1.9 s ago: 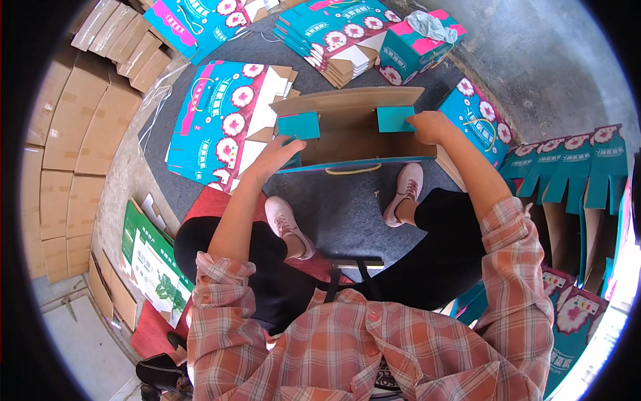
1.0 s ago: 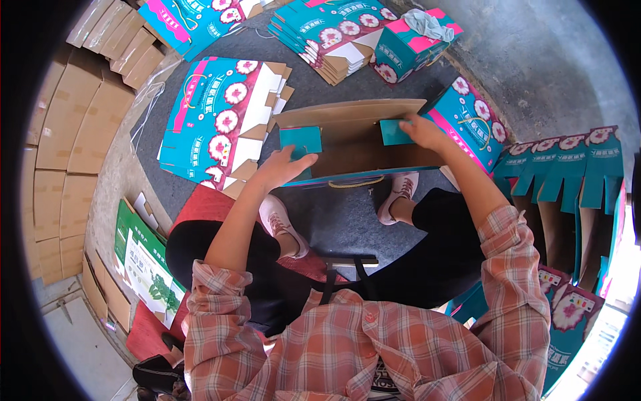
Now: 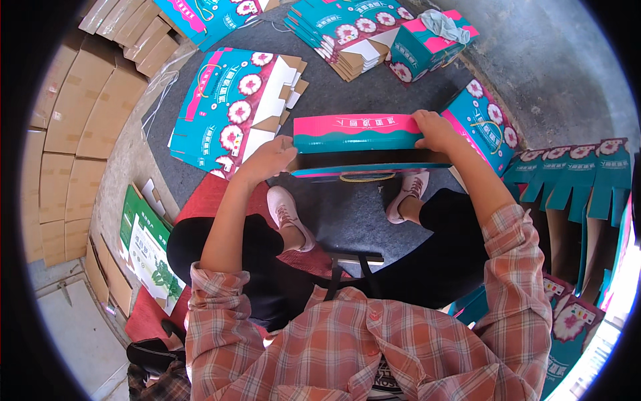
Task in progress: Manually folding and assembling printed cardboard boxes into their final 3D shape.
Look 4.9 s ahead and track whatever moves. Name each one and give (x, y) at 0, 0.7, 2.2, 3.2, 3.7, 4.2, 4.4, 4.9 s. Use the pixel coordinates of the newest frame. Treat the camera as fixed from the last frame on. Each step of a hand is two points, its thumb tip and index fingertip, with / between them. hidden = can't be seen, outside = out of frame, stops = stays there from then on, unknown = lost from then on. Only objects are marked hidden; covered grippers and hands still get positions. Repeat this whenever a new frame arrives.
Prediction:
teal and pink printed cardboard box: (363, 146) (363, 147) (367, 146) (496, 119) (505, 122) stops
left hand: (295, 150)/(293, 145) (320, 166)/(291, 131) (317, 154)/(303, 157) (448, 114)/(440, 96) (473, 118)/(462, 107) (279, 122)/(270, 123) (236, 173)/(237, 178) (244, 167)/(245, 165)
right hand: (418, 143)/(411, 110) (416, 145)/(407, 110) (407, 149)/(425, 142) (497, 174)/(518, 178) (498, 181)/(511, 190) (448, 190)/(444, 188) (464, 161)/(463, 154) (399, 184)/(386, 159)

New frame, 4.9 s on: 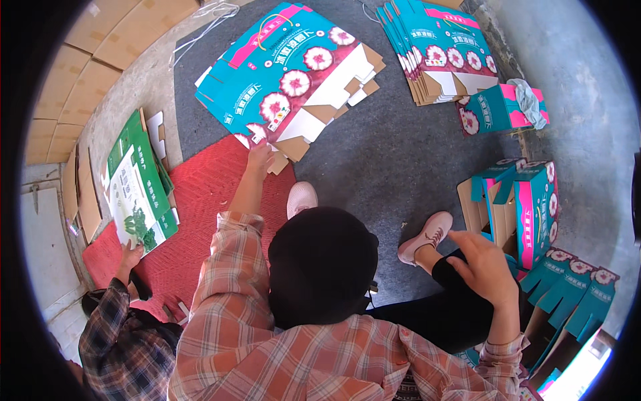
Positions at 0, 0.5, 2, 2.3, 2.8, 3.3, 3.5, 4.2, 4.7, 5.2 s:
teal and pink printed cardboard box: (286, 82) (282, 82) (431, 153) (406, 188) (395, 195) (437, 165) (433, 170) (424, 153) (416, 156) (420, 174)
left hand: (271, 144)/(271, 141) (258, 125)/(263, 136) (447, 195)/(428, 154) (452, 253)/(438, 177) (407, 233)/(427, 185) (375, 227)/(416, 203) (383, 244)/(426, 220) (371, 262)/(385, 223) (391, 228)/(408, 214) (400, 259)/(410, 234)
right hand: (455, 259)/(455, 232) (442, 243)/(441, 213) (486, 179)/(477, 180) (455, 187)/(441, 184) (431, 197)/(420, 189) (495, 151)/(489, 152) (494, 151)/(488, 152) (488, 143)/(481, 144) (490, 159)/(487, 150) (535, 161)/(513, 153)

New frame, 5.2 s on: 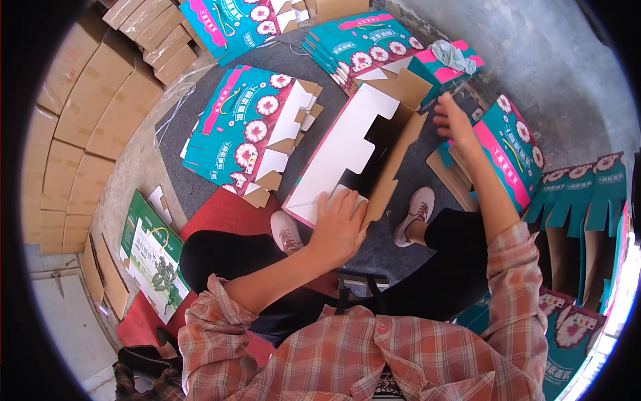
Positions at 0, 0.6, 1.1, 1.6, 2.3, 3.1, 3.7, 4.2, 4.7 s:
teal and pink printed cardboard box: (357, 152) (341, 158) (340, 159) (347, 169) (344, 175) (349, 116) (362, 172) (356, 177) (357, 176)
left hand: (365, 226)/(363, 201) (338, 197)/(317, 167) (347, 212)/(332, 174) (350, 221)/(341, 188) (253, 172)/(261, 174) (278, 176)/(278, 160) (280, 178)/(287, 176) (325, 188)/(307, 179) (317, 190)/(303, 179)
right hand: (447, 90)/(435, 99) (406, 121)/(404, 119) (393, 165)/(374, 131) (389, 181)/(369, 154) (405, 118)/(410, 110) (459, 97)/(431, 114) (428, 155)/(421, 151) (400, 172)/(404, 167) (418, 120)/(413, 136)

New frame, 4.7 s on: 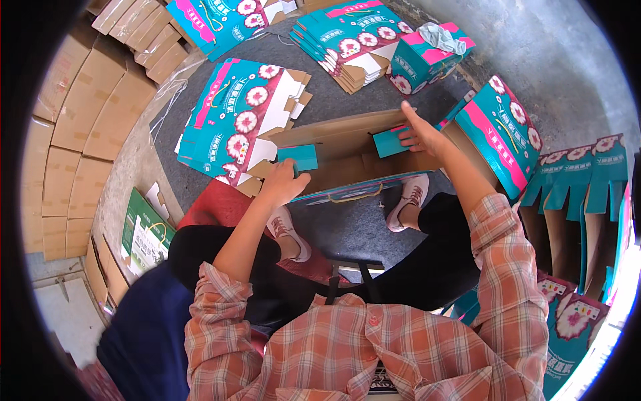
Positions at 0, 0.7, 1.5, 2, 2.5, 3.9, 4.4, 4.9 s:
teal and pink printed cardboard box: (346, 158) (343, 166) (352, 165) (350, 166) (347, 164) (506, 107) (520, 124) (514, 125)
left hand: (305, 173)/(291, 163) (292, 174)/(281, 168) (302, 186)/(279, 157) (303, 186)/(281, 162) (299, 178)/(289, 165) (438, 105)/(430, 88) (477, 116)/(476, 94) (385, 184)/(389, 158)
right hand: (406, 100)/(404, 117) (390, 156)/(387, 125) (409, 123)/(416, 138) (397, 167)/(402, 164) (399, 164)/(403, 156) (532, 167)/(553, 168) (520, 180)/(531, 193) (484, 192)/(479, 189)

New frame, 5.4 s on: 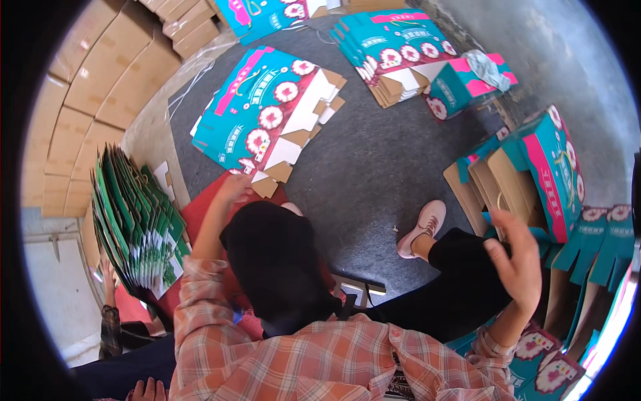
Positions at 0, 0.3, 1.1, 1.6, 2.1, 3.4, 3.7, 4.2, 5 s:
teal and pink printed cardboard box: (266, 116) (266, 116) (271, 110) (298, 101) (401, 151) (411, 163) (411, 171) (407, 170) (403, 155)
left hand: (251, 173)/(253, 177) (262, 172)/(264, 174) (257, 140)/(259, 140) (210, 90)/(221, 77) (388, 190)/(366, 139) (358, 225)/(385, 192) (377, 241)/(392, 202) (379, 229)/(387, 202) (381, 230)/(382, 197)
right hand: (490, 240)/(498, 210) (451, 229)/(454, 203) (449, 224)/(451, 197) (442, 187)/(449, 138) (447, 146)/(438, 153) (463, 118)/(459, 132) (465, 118)/(460, 131) (462, 119)/(457, 129) (459, 116)/(458, 130)

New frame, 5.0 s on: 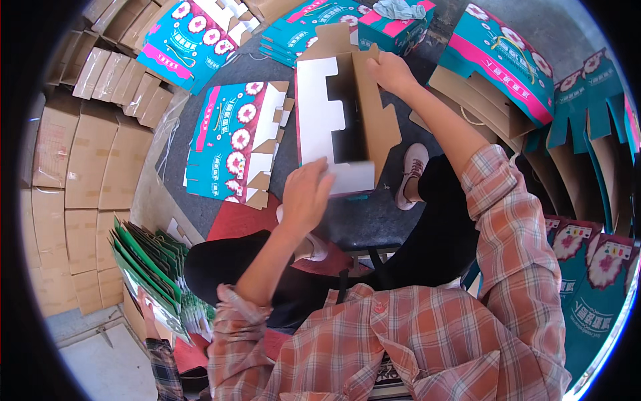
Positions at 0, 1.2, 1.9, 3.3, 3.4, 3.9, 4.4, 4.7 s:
teal and pink printed cardboard box: (343, 115) (321, 146) (317, 142) (325, 149) (316, 163) (289, 118) (342, 152) (340, 160)
left hand: (339, 181)/(330, 155) (293, 193)/(286, 181) (322, 182)/(301, 161) (238, 176)/(264, 177) (244, 187)/(264, 187) (236, 188)/(239, 168) (269, 189)/(284, 183) (257, 178)/(265, 168)
right hand: (368, 57)/(378, 70) (367, 78)/(371, 100) (358, 142)/(337, 117) (371, 62)/(370, 83) (364, 66)/(363, 92) (384, 43)/(373, 68) (399, 102)/(394, 109) (383, 86)/(385, 97)

